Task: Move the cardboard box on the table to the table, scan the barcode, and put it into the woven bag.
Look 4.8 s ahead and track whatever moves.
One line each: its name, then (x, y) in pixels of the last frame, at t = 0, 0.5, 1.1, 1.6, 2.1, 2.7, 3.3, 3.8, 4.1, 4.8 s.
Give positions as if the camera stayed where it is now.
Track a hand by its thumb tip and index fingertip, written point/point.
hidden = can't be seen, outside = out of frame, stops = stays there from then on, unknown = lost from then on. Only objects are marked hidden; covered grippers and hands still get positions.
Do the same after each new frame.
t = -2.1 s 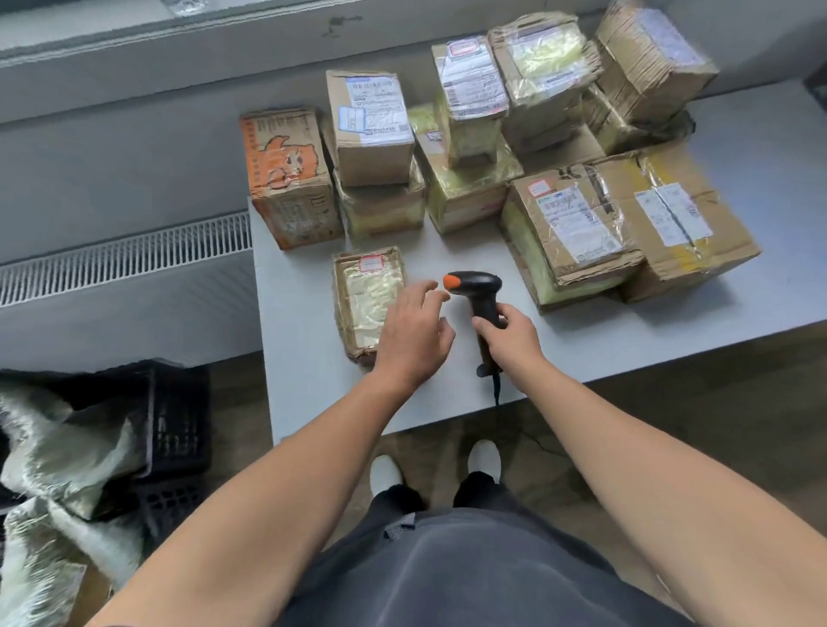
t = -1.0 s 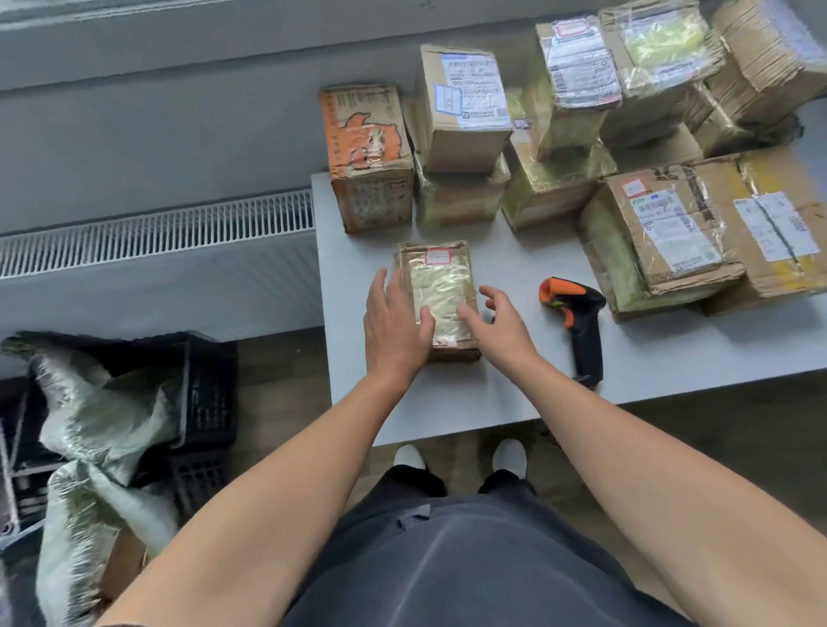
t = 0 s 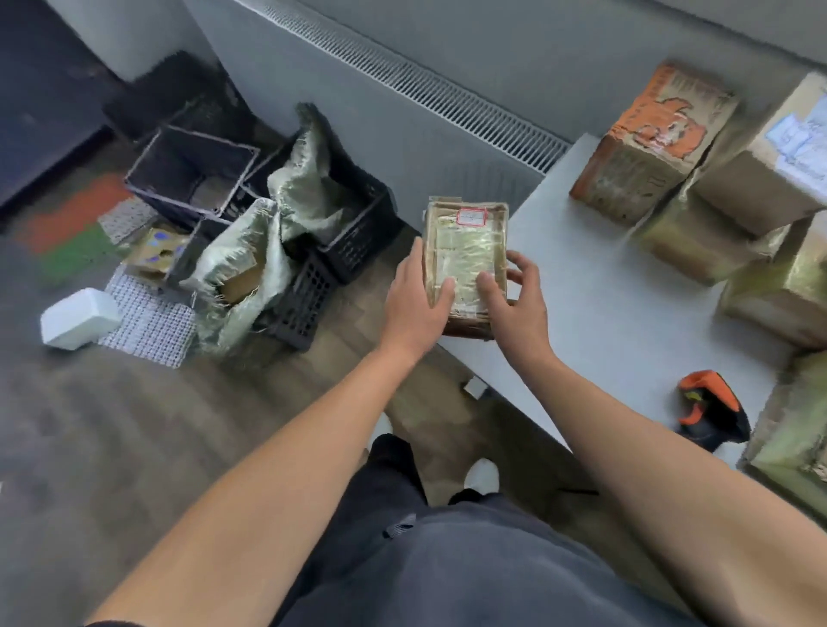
small cardboard box with yellowish taped label: (465, 265) (252, 272) (181, 241) (233, 246) (253, 266) (225, 257) (230, 249) hidden hidden hidden
green woven bag: (239, 275) (239, 275) (239, 275) (239, 275) (239, 275) (238, 263) (264, 270) stops
left hand: (448, 277)/(417, 235) (231, 290)/(189, 269) (158, 250)/(130, 240) (220, 252)/(201, 243) (218, 267)/(204, 240) (168, 228)/(172, 225) (210, 256)/(205, 241) (184, 180)/(183, 165) (192, 83)/(196, 66) (644, 348)/(665, 300)
right hand: (482, 271)/(503, 252) (254, 272)/(269, 246) (178, 234)/(198, 216) (236, 241)/(248, 230) (256, 262)/(267, 251) (232, 253)/(248, 245) (233, 253)/(246, 244) (203, 168)/(215, 161) (214, 79)/(232, 67) (690, 414)/(735, 402)

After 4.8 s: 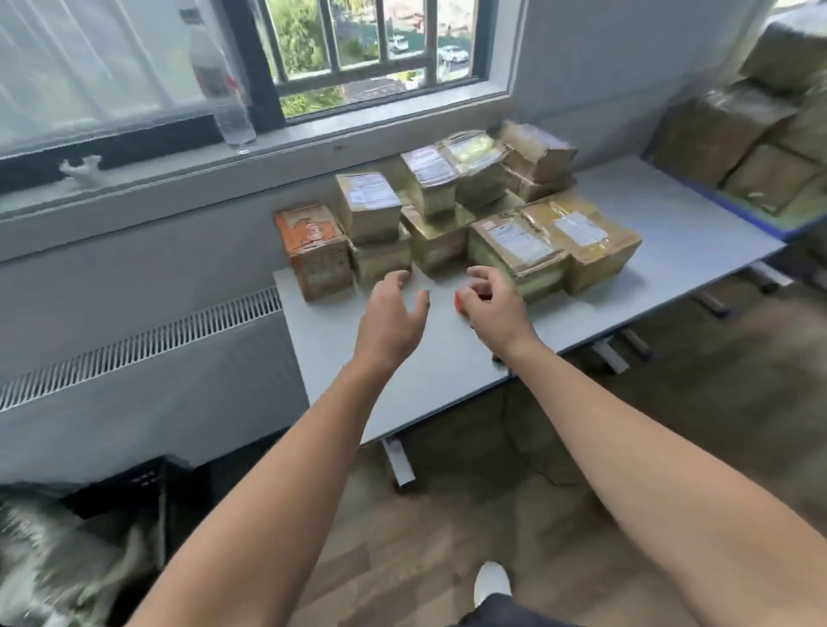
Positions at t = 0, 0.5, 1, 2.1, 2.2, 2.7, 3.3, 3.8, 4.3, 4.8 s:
black and orange barcode scanner: (465, 308) (465, 308) (465, 308) (465, 308) (465, 308) (465, 308) (465, 308) (465, 308) (491, 309) (466, 283)
plastic-wrapped cardboard box with white label: (517, 252) (517, 252) (517, 252) (517, 228) (507, 219) (418, 256) (389, 301) stops
left hand: (423, 288)/(405, 270) (520, 266)/(498, 254) (524, 246)/(504, 238) (519, 231)/(495, 226) (509, 221)/(486, 217) (414, 262)/(389, 255) (382, 309)/(347, 301) (463, 273)/(450, 258) (483, 292)/(470, 277) (433, 280)/(418, 267)
right hand: (464, 287)/(466, 270) (561, 265)/(562, 254) (563, 236)/(567, 230) (536, 221)/(541, 204) (530, 212)/(532, 194) (443, 253)/(440, 235) (415, 297)/(412, 284) (475, 276)/(483, 261) (487, 309)/(496, 308) (460, 286)/(467, 280)

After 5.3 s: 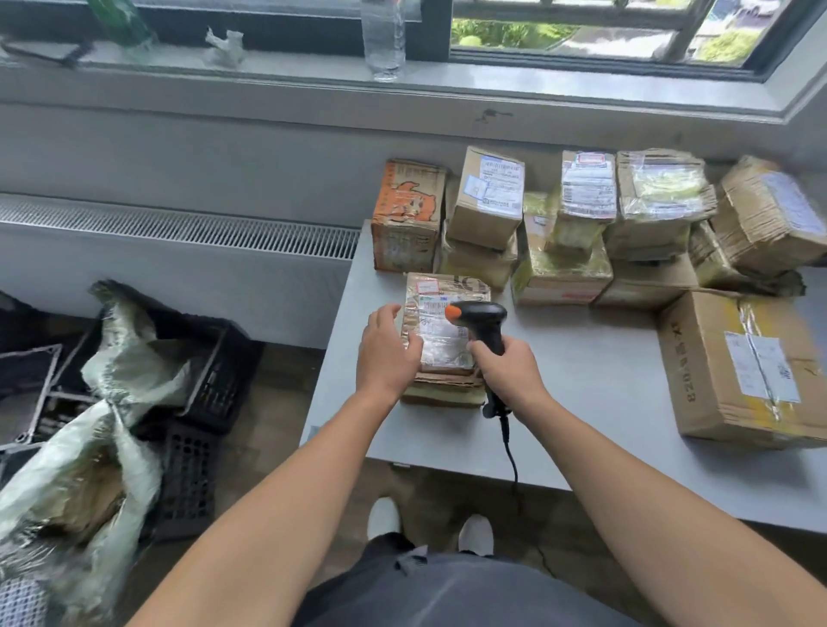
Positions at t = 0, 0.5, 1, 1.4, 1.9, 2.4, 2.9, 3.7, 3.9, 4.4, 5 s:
black and orange barcode scanner: (488, 339) (483, 343) (542, 358) (567, 384) (575, 383) (575, 383) (575, 383) hidden hidden hidden hidden
plastic-wrapped cardboard box with white label: (443, 336) (443, 336) (443, 336) (443, 336) (443, 336) (445, 329) (390, 340) outside outside outside outside
left hand: (414, 331)/(398, 305) (418, 329)/(404, 303) (503, 340)/(506, 310) (546, 377)/(553, 348) (477, 326)/(476, 300) (423, 334)/(402, 308) (382, 357)/(352, 345) (31, 613)/outside outside outside (5, 514)/(5, 513)
right hand: (472, 345)/(477, 362) (471, 353)/(475, 371) (532, 359)/(534, 363) (574, 388)/(590, 378) (531, 327)/(543, 313) (468, 337)/(489, 333) (413, 345)/(422, 320) (48, 576)/(62, 524) outside/(14, 547) (4, 524)/(48, 480) (57, 496)/(86, 465)

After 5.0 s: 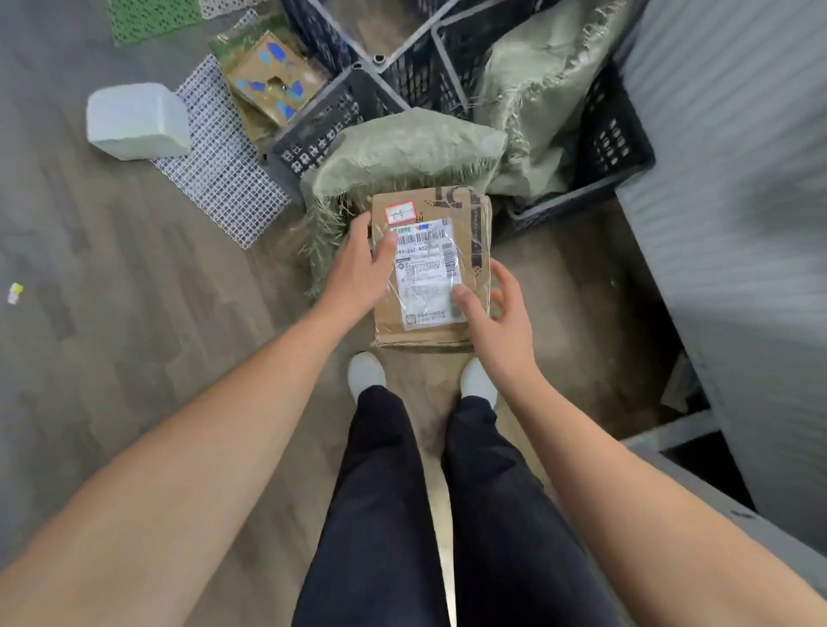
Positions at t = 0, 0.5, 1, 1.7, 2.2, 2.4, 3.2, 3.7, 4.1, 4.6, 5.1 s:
plastic-wrapped cardboard box with white label: (430, 268) (400, 258) (365, 230) (327, 161) (336, 204) stops
green woven bag: (388, 194) (388, 194) (398, 199) (379, 188) (373, 195) (373, 195) (363, 221) (369, 218) (383, 226) stops
left hand: (393, 229)/(382, 212) (343, 196)/(322, 143) (319, 160)/(314, 127) (280, 97)/(284, 88) (325, 191)/(319, 170) (363, 262)/(357, 257) (403, 327)/(381, 324) (403, 283)/(390, 294) (375, 229)/(366, 212) (394, 206)/(392, 168) unknown
right hand: (457, 286)/(487, 259) (424, 281)/(453, 266) (396, 260)/(428, 246) (363, 170)/(403, 163) (371, 223)/(389, 203) (378, 261)/(392, 240) (421, 279)/(436, 282) (406, 261)/(411, 261) (396, 236)/(395, 218) (410, 231)/(439, 179) unknown

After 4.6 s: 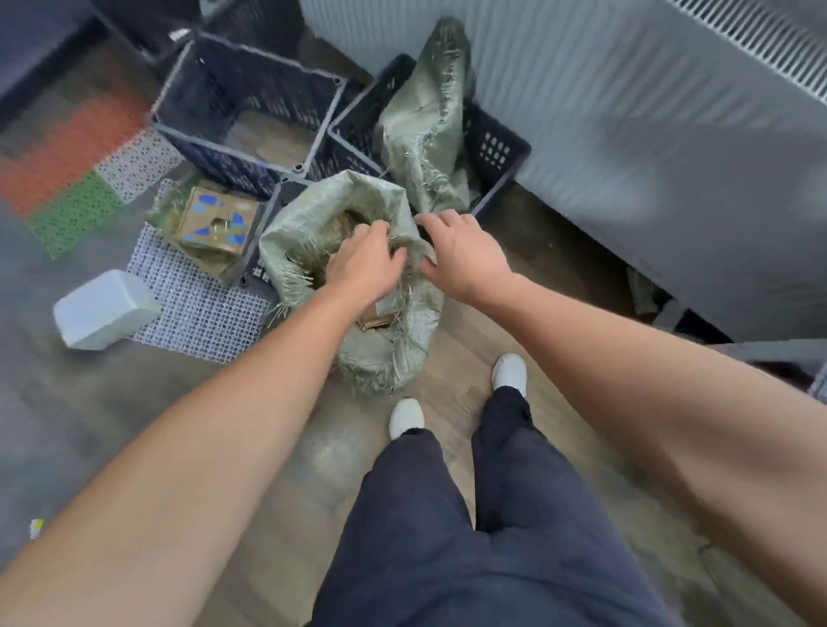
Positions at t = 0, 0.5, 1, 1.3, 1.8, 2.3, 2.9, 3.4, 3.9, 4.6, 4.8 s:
left hand: (402, 244)/(384, 224) outside outside outside outside outside outside outside outside outside outside
right hand: (422, 253)/(421, 215) outside outside outside outside outside outside outside outside outside outside

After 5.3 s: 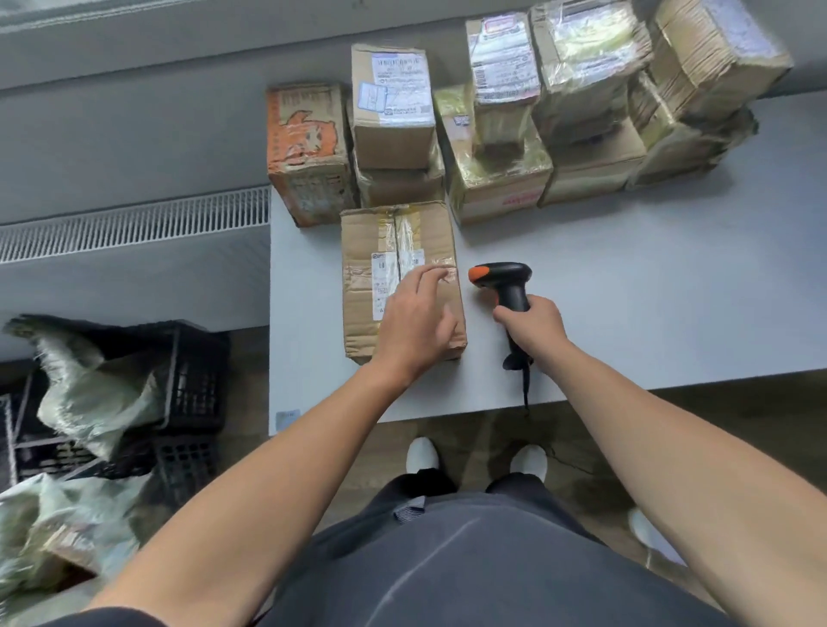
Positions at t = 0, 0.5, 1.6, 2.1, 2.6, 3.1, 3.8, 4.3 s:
black and orange barcode scanner: (512, 299) (451, 279) (533, 287) (555, 292) (553, 287) (553, 287) (553, 287) hidden
large cardboard box with yellow tape stripe: (401, 281) (401, 281) (401, 281) (401, 281) (401, 281) (403, 282) (190, 454) outside
left hand: (444, 308)/(442, 273) (368, 301)/(357, 272) (462, 289)/(460, 259) (491, 277)/(486, 251) (410, 280)/(390, 255) (379, 297)/(333, 276) (170, 497)/(103, 504) outside
right hand: (501, 313)/(507, 312) (432, 290)/(435, 305) (526, 286)/(536, 286) (569, 288)/(574, 282) (524, 262)/(552, 234) (432, 286)/(445, 263) (204, 461)/(211, 395) outside/(40, 602)

